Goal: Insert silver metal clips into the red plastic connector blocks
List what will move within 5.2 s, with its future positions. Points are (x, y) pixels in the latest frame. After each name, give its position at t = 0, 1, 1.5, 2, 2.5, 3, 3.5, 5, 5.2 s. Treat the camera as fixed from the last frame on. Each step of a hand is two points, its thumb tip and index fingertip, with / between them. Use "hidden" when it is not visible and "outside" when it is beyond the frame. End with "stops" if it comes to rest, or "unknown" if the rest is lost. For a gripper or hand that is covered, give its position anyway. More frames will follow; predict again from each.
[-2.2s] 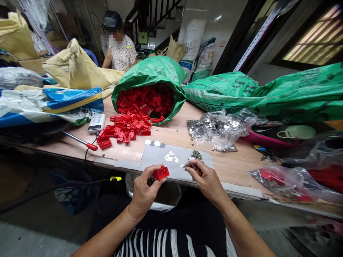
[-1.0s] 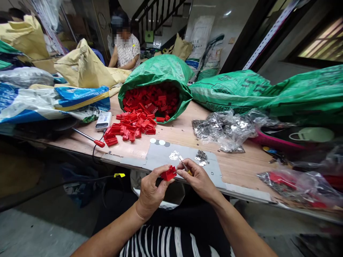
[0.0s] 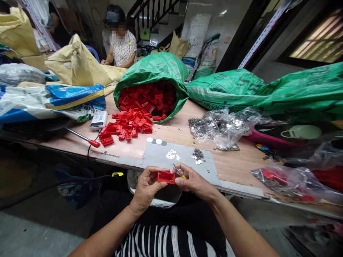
red plastic connector block: (166, 177) (159, 172) stops
small yellow-handled screwdriver: (180, 172) hidden hidden hidden hidden hidden hidden (177, 157) (180, 160)
left hand: (166, 182)/(162, 172) (160, 175)/(156, 166) stops
right hand: (175, 176)/(175, 173) (180, 155)/(180, 156) (178, 155)/(177, 157) (178, 156)/(179, 157) (180, 151)/(178, 151) (173, 152)/(171, 153) (175, 151)/(173, 151) (175, 159)/(172, 159) (177, 162)/(173, 162)

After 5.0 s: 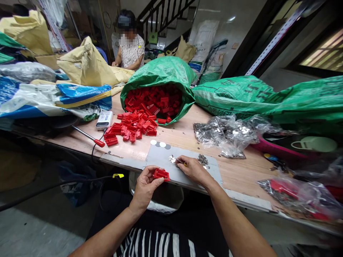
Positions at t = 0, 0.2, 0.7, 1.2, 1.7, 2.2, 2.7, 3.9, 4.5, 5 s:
small yellow-handled screwdriver: (181, 162) (184, 165) (188, 163) (184, 164) (177, 170) (178, 171) (178, 174) (169, 175) stops
left hand: (163, 178)/(159, 169) (163, 178)/(158, 169) (163, 178)/(159, 169) (165, 178)/(160, 169) (164, 176)/(163, 163) (165, 176)/(165, 163) (171, 180)/(167, 170) (164, 175)/(168, 163) stops
right hand: (179, 163)/(176, 164) (181, 167)/(177, 166) (185, 164)/(183, 164) (181, 166)/(182, 167) (172, 172)/(171, 172) (171, 171)/(175, 174) (170, 175)/(175, 176) (172, 176)/(167, 175) stops

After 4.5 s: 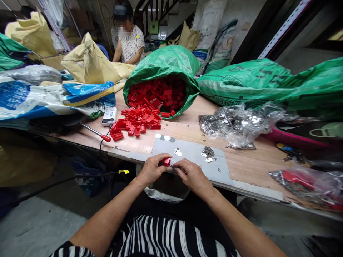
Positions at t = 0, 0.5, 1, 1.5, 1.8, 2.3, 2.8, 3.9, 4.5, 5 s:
red plastic connector block: (166, 162) (166, 162) (167, 165) (168, 168) (171, 170) hidden hidden hidden hidden hidden
small yellow-handled screwdriver: (175, 167) (173, 167) hidden hidden hidden hidden hidden (182, 173) hidden hidden
left hand: (170, 167)/(173, 157) (170, 167)/(171, 158) (168, 162)/(166, 164) (164, 161)/(169, 162) (167, 164)/(169, 167) (171, 187)/(170, 176) (173, 187)/(174, 181) (170, 173)/(167, 163) stops
right hand: (177, 168)/(172, 167) (175, 167)/(171, 166) (177, 170)/(172, 159) (176, 171)/(169, 161) (179, 167)/(171, 164) (189, 168)/(185, 163) (175, 147)/(172, 143) (184, 175)/(177, 171) (213, 161)/(209, 160) (213, 161)/(210, 160)

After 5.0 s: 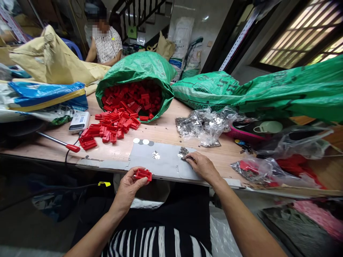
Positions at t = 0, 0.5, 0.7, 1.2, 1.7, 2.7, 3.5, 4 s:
red plastic connector block: (143, 175) (142, 174) (143, 174) (146, 173) (149, 174) (153, 179) (150, 175) (144, 171)
small yellow-handled screwdriver: hidden (195, 161) (199, 160) (199, 163) (161, 171) (165, 170) (163, 171) hidden
left hand: (147, 177)/(144, 169) (146, 176)/(144, 169) (147, 176)/(144, 169) (151, 177)/(148, 168) (155, 178)/(154, 168) (158, 183)/(158, 171) (153, 180)/(150, 170) (149, 176)/(146, 166)
right hand: (188, 159)/(185, 159) (192, 160)/(192, 164) (196, 160)/(195, 163) (192, 162)/(191, 163) (158, 173)/(156, 173) (157, 175)/(163, 174) (157, 175)/(159, 171) (158, 156)/(158, 157)

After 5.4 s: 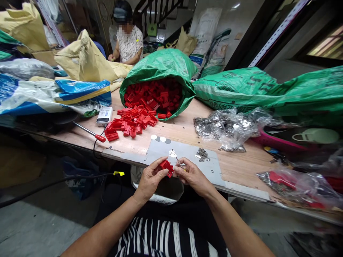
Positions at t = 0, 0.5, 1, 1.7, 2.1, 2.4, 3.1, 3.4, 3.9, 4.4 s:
red plastic connector block: (167, 168) (161, 164) (161, 161) (160, 163) (162, 167) (161, 169) (161, 185) hidden hidden hidden
small yellow-handled screwdriver: (181, 165) (176, 169) (170, 168) (172, 167) hidden hidden hidden hidden (243, 176) hidden
left hand: (168, 170)/(168, 158) (165, 169)/(166, 159) (165, 167)/(168, 158) (164, 168)/(165, 159) (159, 160)/(158, 163) (157, 162)/(161, 164) (165, 186)/(163, 184) (160, 188)/(161, 180) (159, 193)/(161, 189) (158, 195)/(159, 191)
right hand: (173, 167)/(177, 168) (175, 169)/(171, 166) (172, 169)/(168, 168) (171, 168)/(167, 166) (171, 173)/(166, 160) (168, 174)/(162, 164) (176, 175)/(168, 174) (184, 177)/(178, 176) (232, 171)/(229, 170) (238, 143)/(245, 134)

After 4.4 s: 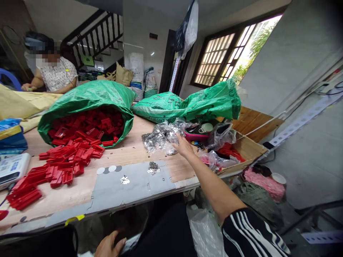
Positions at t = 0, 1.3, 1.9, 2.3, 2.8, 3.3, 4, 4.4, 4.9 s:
small yellow-handled screwdriver: hidden (142, 165) (139, 167) (139, 167) (141, 169) (142, 168) (148, 168) stops
clear plastic bag of silver clips: (171, 142) (146, 188) (143, 189) (141, 192) (142, 194) (143, 193) (146, 193) stops
left hand: (122, 238)/(124, 231) (135, 194)/(149, 192) (134, 190)/(146, 192) (135, 193)/(144, 192) (132, 195)/(144, 194) (133, 197)/(141, 190) (135, 197)/(141, 193) (137, 198)/(141, 190) (137, 196)/(140, 187)
right hand: (173, 145)/(175, 137) (135, 172)/(141, 170) (132, 172)/(137, 172) (133, 173)/(136, 172) (134, 175)/(139, 175) (137, 175)/(141, 175) (142, 174)/(146, 174) stops

